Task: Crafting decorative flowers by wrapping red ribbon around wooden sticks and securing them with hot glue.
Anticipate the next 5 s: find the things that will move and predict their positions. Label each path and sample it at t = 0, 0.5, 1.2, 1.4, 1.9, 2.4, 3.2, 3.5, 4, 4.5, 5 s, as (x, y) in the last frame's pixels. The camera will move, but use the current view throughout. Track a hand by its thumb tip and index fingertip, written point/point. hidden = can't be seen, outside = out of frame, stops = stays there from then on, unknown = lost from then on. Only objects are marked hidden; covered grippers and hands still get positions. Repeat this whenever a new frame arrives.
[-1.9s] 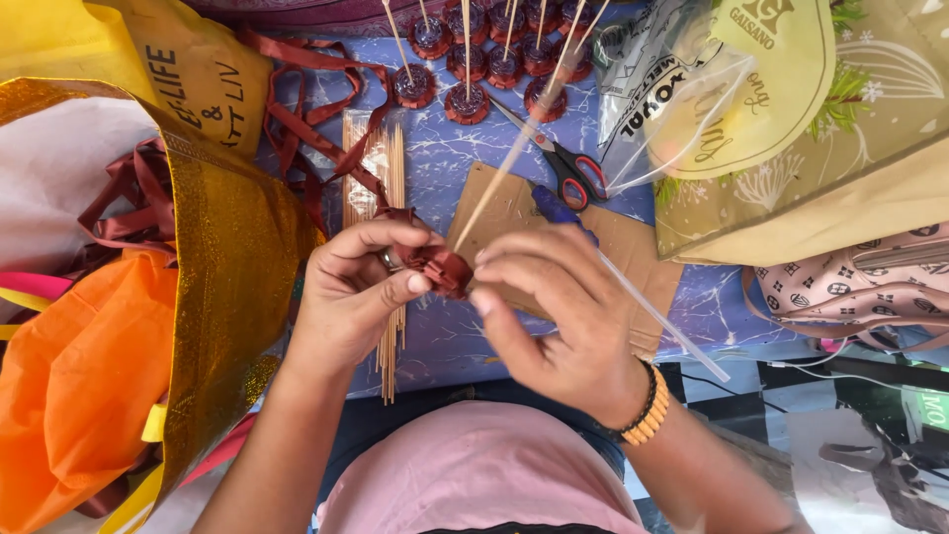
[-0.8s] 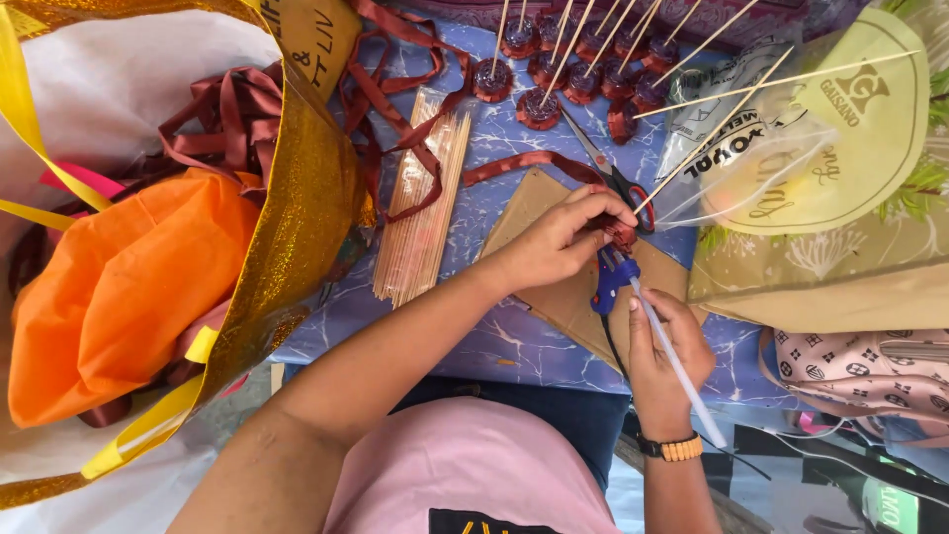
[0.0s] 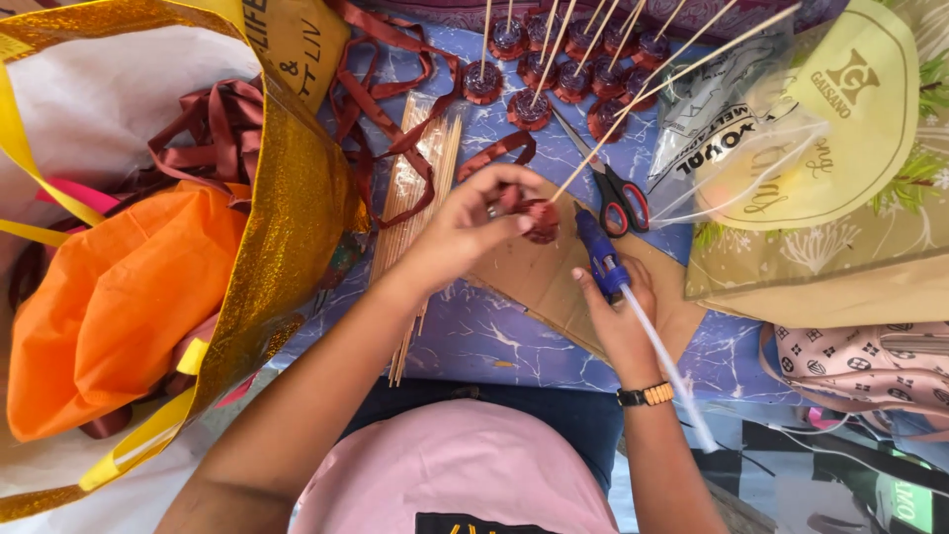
red ribbon flower on a wooden stick: (538, 220) (473, 261) (510, 309) (497, 308) (487, 301) (444, 276) (427, 251) (451, 270) (489, 305) (488, 304) (487, 294)
blue hot glue gun: (601, 257) (635, 252) (635, 252) (635, 252) (635, 252) (636, 258) (624, 316) (618, 341) (576, 281) (569, 282) (560, 318)
left hand: (530, 219)/(539, 177) (461, 265)/(474, 221) (495, 259)/(522, 217) (491, 249)/(504, 180) (495, 322)/(500, 185) (449, 289)/(428, 159) (435, 267)/(410, 136) (460, 284)/(444, 155) (498, 329)/(508, 185) (494, 326)/(506, 185) (496, 315)/(510, 173)
right hand: (577, 270)/(603, 261) (536, 382)/(537, 386) (546, 309)/(539, 301) (533, 310)/(524, 304) (523, 308)/(514, 301) (611, 305)/(636, 314) (622, 329)/(602, 338) (613, 364)/(603, 339) (568, 283)/(591, 306) (559, 280)/(585, 307) (545, 320)/(575, 341)

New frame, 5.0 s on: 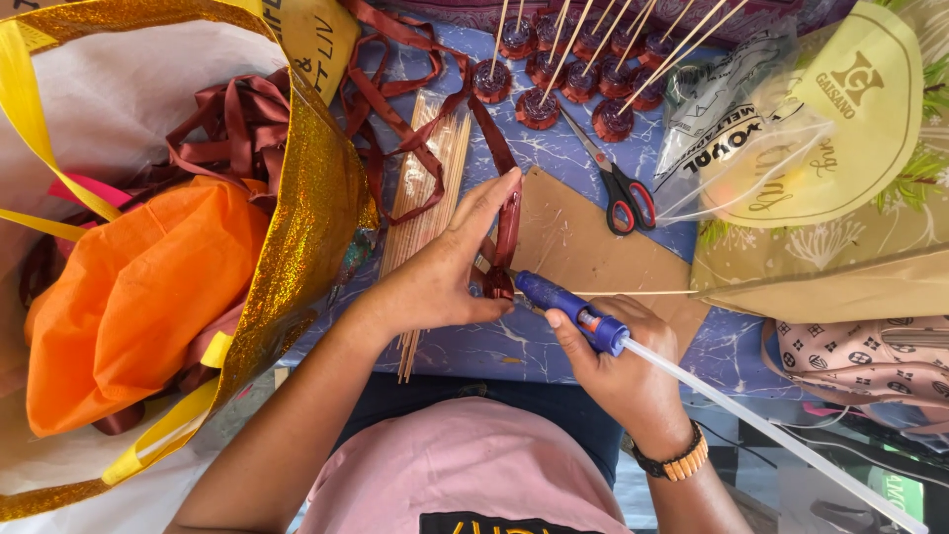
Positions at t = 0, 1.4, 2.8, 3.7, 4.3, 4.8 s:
red ribbon flower on a wooden stick: (498, 286) (513, 287) (529, 283) (531, 290) (533, 285) (523, 287)
blue hot glue gun: (571, 310) (632, 238) stops
left hand: (506, 308)/(522, 168) (520, 304)/(510, 160) (513, 325)/(557, 208) (523, 317)/(564, 226) (545, 311)/(562, 233) (530, 312)/(548, 219)
right hand: (555, 312)/(584, 333) (551, 318)/(558, 304) (571, 273)/(559, 282) (566, 285)/(565, 296) (577, 280)/(573, 288) (560, 285)/(563, 296)

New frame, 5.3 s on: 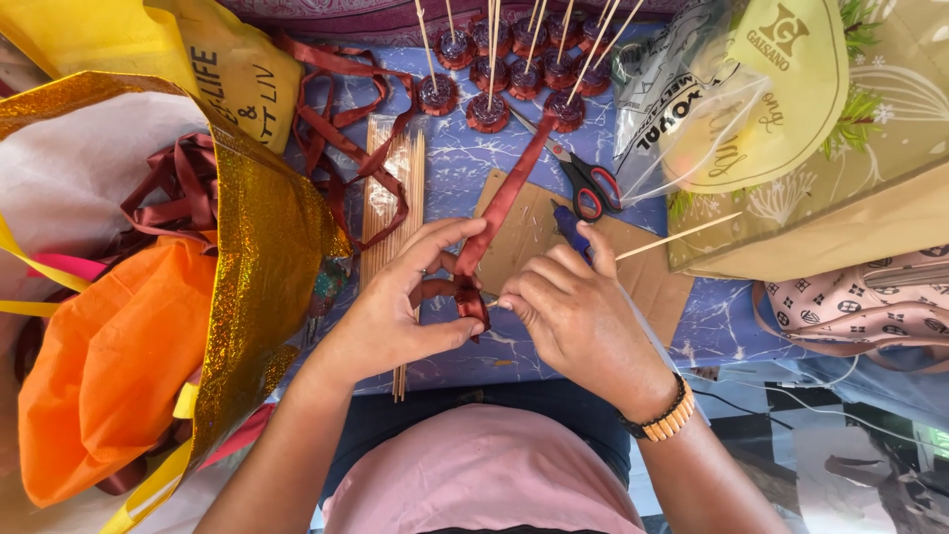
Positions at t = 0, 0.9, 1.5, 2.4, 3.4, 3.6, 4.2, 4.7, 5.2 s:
red ribbon flower on a wooden stick: (472, 307) (462, 310) (435, 278) (464, 310) (467, 311) (467, 311) (469, 317) (411, 273) (411, 268)
blue hot glue gun: (572, 231) (581, 249) (585, 256) (567, 248) (544, 292) (544, 299) (555, 274) (594, 292) (584, 278)
left hand: (478, 326)/(489, 227) (463, 330)/(465, 221) (441, 291)/(409, 176) (470, 329)/(471, 211) (470, 330)/(474, 209) (470, 329)/(472, 209) (473, 334)/(480, 217) (415, 284)/(391, 173) (415, 283)/(373, 165)
right hand: (505, 298)/(515, 305) (526, 226)/(519, 190) (567, 285)/(595, 262) (561, 264)/(584, 267) (531, 303)/(560, 314) (530, 305)/(561, 314) (546, 285)/(573, 297) (589, 297)/(608, 316) (603, 315)/(631, 290)

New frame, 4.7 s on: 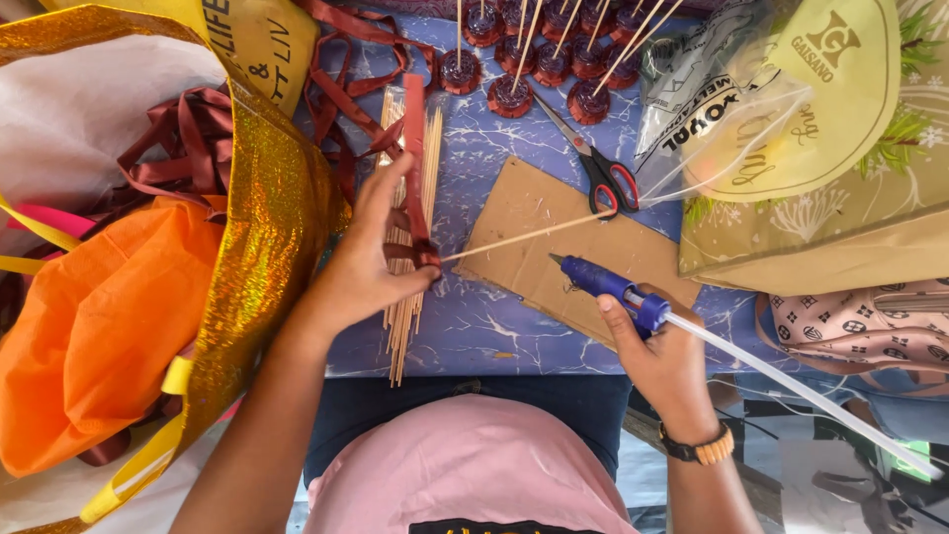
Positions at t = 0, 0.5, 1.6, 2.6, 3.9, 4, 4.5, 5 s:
red ribbon flower on a wooden stick: (427, 258) (427, 254) (453, 273) (481, 296) (412, 245) (423, 249) (477, 294) (483, 321)
blue hot glue gun: (611, 292) (597, 277) (594, 308) (564, 282) (609, 269) stops
left hand: (429, 270)/(416, 152) (430, 269)/(397, 141) (454, 288)/(445, 160) (480, 311)/(495, 184) (419, 259)/(379, 133) (432, 265)/(395, 140) (482, 308)/(465, 183) (467, 278)/(448, 188)
right hand: (605, 297)/(623, 318) (614, 316)/(646, 293) (587, 315)/(595, 323) (553, 290)/(586, 305) (601, 278)/(617, 279) (599, 264)/(610, 267) (552, 348)/(565, 348) (508, 321)/(505, 320)

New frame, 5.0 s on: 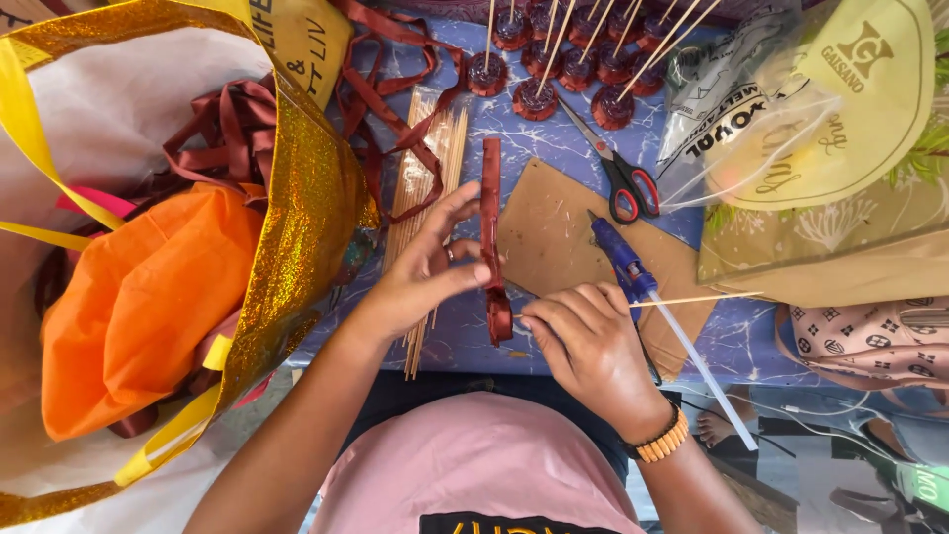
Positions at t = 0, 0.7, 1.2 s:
red ribbon flower on a wooden stick: (500, 316) (499, 304) (517, 247)
left hand: (486, 273)/(471, 185) (495, 156)/(494, 161) (513, 240)/(531, 246)
right hand: (526, 317)/(522, 315) (523, 302)/(525, 301) (533, 249)/(535, 251)

